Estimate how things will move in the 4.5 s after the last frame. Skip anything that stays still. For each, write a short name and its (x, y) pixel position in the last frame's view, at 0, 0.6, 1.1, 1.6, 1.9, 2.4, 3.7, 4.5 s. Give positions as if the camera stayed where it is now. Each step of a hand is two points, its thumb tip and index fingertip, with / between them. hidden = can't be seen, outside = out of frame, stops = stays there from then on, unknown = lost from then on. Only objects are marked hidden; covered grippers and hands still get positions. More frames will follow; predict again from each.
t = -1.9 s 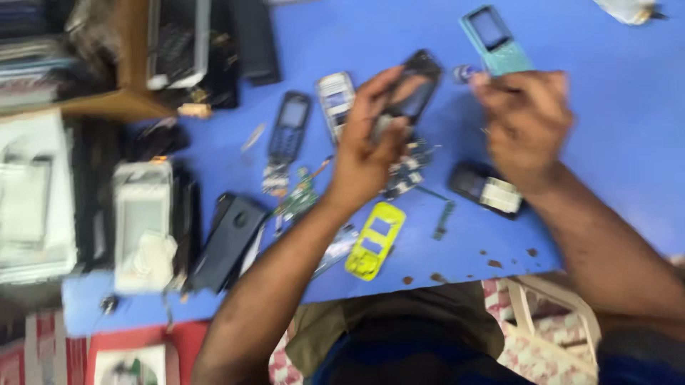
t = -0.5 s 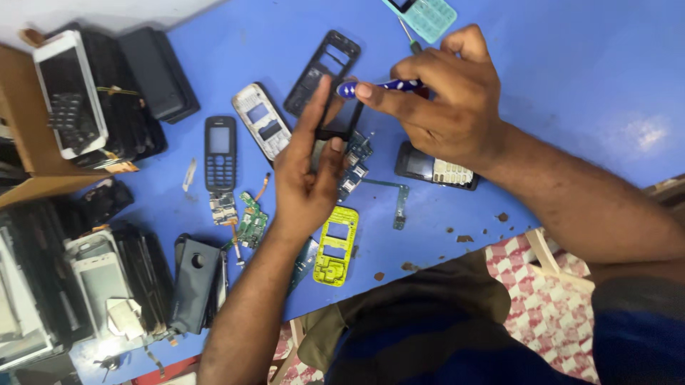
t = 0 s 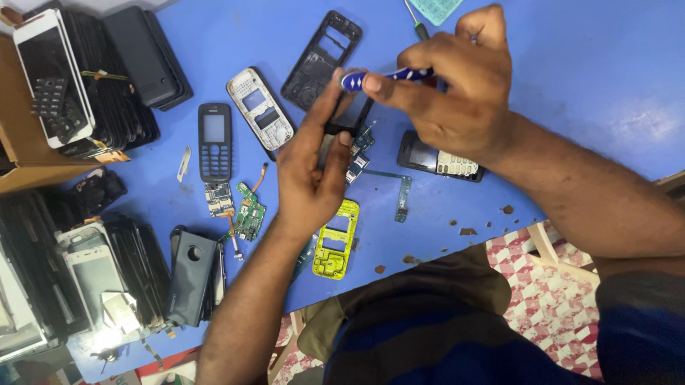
black Samsung phone front cover with keypad: (342, 118) (323, 114) (321, 116) (326, 113) (297, 106) (309, 105) (343, 120) (344, 120)
blue toothbrush with white dots: (398, 75) (392, 100) (401, 79) (368, 146) (371, 127) (376, 122) (400, 78) (406, 62)
left hand: (341, 135)/(328, 75) (327, 127)/(297, 79) (318, 131)/(289, 76) (312, 124)/(296, 73) (287, 117)/(292, 77) (298, 118)/(302, 75) (345, 137)/(333, 83) (341, 136)/(333, 92)
right hand: (390, 83)/(365, 88) (372, 119)/(387, 99) (374, 108)/(359, 107) (359, 154)/(344, 159) (370, 142)/(359, 148) (357, 150)/(370, 129) (399, 92)/(358, 96) (395, 74)/(359, 71)

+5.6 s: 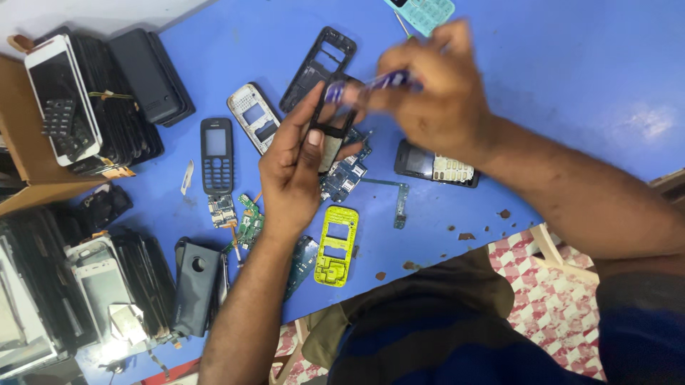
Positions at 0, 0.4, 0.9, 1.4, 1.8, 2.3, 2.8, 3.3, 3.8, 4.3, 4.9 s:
black Samsung phone front cover with keypad: (335, 123) (326, 113) (318, 113) (323, 113) (327, 115) (329, 122) (319, 121) (318, 119) (332, 122) (313, 120) (326, 116)
blue toothbrush with white dots: (385, 81) (386, 92) (385, 80) (380, 94) (389, 79) (383, 88) (391, 82) (390, 77) (392, 80) (384, 79) (400, 58)
left hand: (318, 131)/(318, 86) (300, 123)/(311, 84) (292, 121)/(300, 79) (301, 125)/(306, 81) (306, 127)/(314, 80) (302, 124)/(319, 83) (297, 123)/(305, 82) (295, 124)/(299, 80) (308, 125)/(312, 85) (289, 123)/(294, 84) (299, 121)/(312, 78)
right hand: (378, 108)/(358, 110) (385, 97)/(352, 114) (383, 95)/(343, 105) (379, 101)/(340, 125) (378, 95)/(343, 108) (361, 112)/(348, 110) (387, 91)/(355, 91) (384, 91)/(350, 90) (381, 89)/(346, 91) (380, 89)/(345, 94) (381, 73)/(346, 69)

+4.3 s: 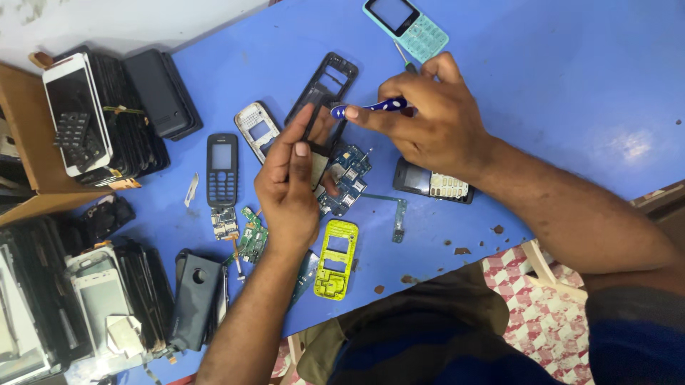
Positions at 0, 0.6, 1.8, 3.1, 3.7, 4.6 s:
black Samsung phone front cover with keypad: (321, 141) (333, 138) (321, 136) (326, 139) (344, 148) (339, 145)
blue toothbrush with white dots: (385, 106) (399, 88) (396, 95) (396, 100) (401, 93) (389, 121)
left hand: (300, 143)/(305, 110) (309, 142)/(320, 104) (297, 142)/(301, 102) (308, 141)/(317, 102) (318, 148)/(330, 113) (317, 154)/(329, 117)
right hand: (381, 115)/(351, 119) (382, 101)/(352, 97) (379, 111)/(354, 113) (395, 116)/(367, 119) (401, 100)/(369, 108) (366, 139)/(353, 135)

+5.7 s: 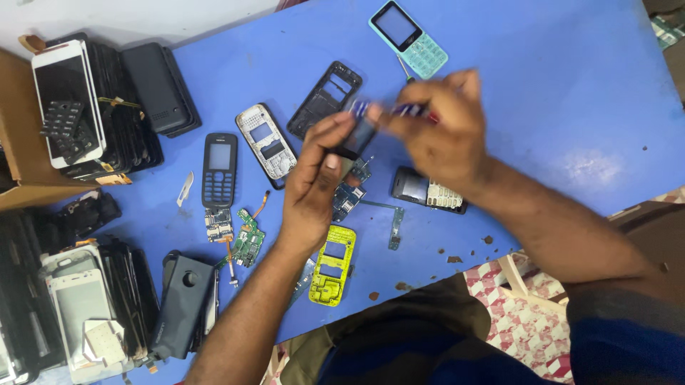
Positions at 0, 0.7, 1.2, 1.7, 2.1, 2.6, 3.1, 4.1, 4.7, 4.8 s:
black Samsung phone front cover with keypad: (354, 143) (350, 143) (351, 136) (343, 138) (342, 135) (341, 134) (333, 131) (345, 133) (345, 139) (341, 138)
blue toothbrush with white dots: (401, 110) (383, 131) (382, 140) (398, 117) (381, 145) (384, 144) (377, 153) (383, 133) (402, 120) (411, 104)
left hand: (335, 152)/(351, 124) (330, 148)/(343, 121) (330, 145)/(339, 117) (325, 139)/(332, 110) (324, 140)/(329, 118) (317, 141)/(331, 118) (305, 146)/(320, 112) (322, 140)/(332, 109) (326, 141)/(333, 112) (338, 144)/(337, 116)
right hand: (387, 126)/(369, 120) (384, 135)/(359, 138) (385, 133)/(359, 140) (387, 127)/(376, 132) (384, 153)/(370, 163) (369, 161)/(384, 162) (367, 173)/(352, 175) (375, 141)/(351, 150) (398, 132)/(373, 139) (408, 109)/(382, 105)

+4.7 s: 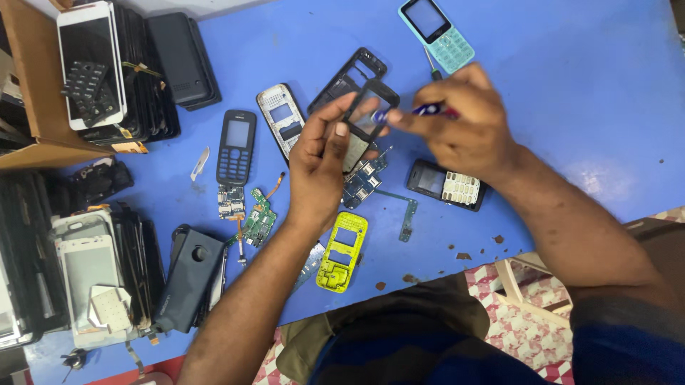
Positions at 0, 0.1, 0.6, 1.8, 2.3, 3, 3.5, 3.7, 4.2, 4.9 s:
black Samsung phone front cover with keypad: (363, 125) (358, 124) (361, 122) (374, 106) (373, 89) (381, 100) (377, 104) (375, 100) (372, 94) (381, 88)
blue toothbrush with white dots: (423, 110) (434, 95) (426, 100) (426, 91) (406, 116) (401, 57) hidden hidden hidden hidden
left hand: (346, 124)/(354, 97) (356, 129)/(356, 102) (376, 138)/(345, 98) (369, 144)/(352, 92) (349, 137)/(340, 83) (367, 139)/(358, 93) (379, 122)/(347, 72) (374, 117)/(346, 70) (370, 119)/(348, 70) (372, 121)/(355, 84)
right hand: (416, 123)/(393, 126) (428, 101)/(406, 93) (418, 112)/(393, 102) (417, 103)/(387, 90) (408, 119)/(375, 124) (389, 130)/(357, 132) unknown

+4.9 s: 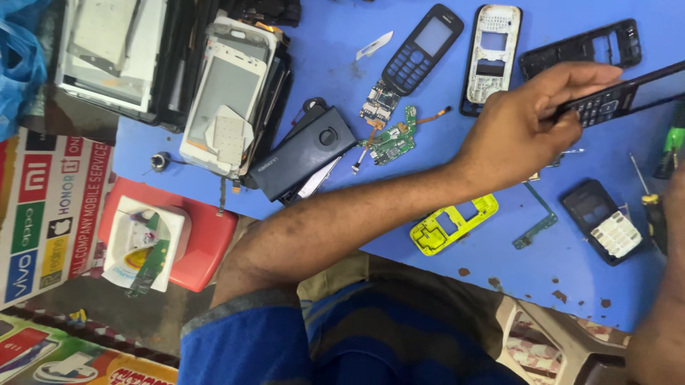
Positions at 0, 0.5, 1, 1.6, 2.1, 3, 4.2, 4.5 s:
black Samsung phone front cover with keypad: (626, 97) (635, 112) (642, 97) (620, 104) (611, 114) (607, 113) (612, 118) (596, 119)
blue toothbrush with white dots: hidden hidden hidden (684, 114) (614, 155) outside (673, 136) (679, 135)
left hand: (576, 125)/(601, 76) (583, 130)/(615, 74) (586, 130)/(613, 77) (563, 124)/(581, 91) (557, 121)/(572, 87) (559, 120)/(573, 87) (558, 132)/(574, 97) (548, 127)/(570, 91)
right hand: (628, 131)/(618, 115) (631, 140)/(623, 126) (643, 123)/(637, 111) (653, 138)/(646, 133) (616, 161)/(605, 163) (672, 147)/(662, 117) (660, 154)/(655, 123) (664, 146)/(682, 119)

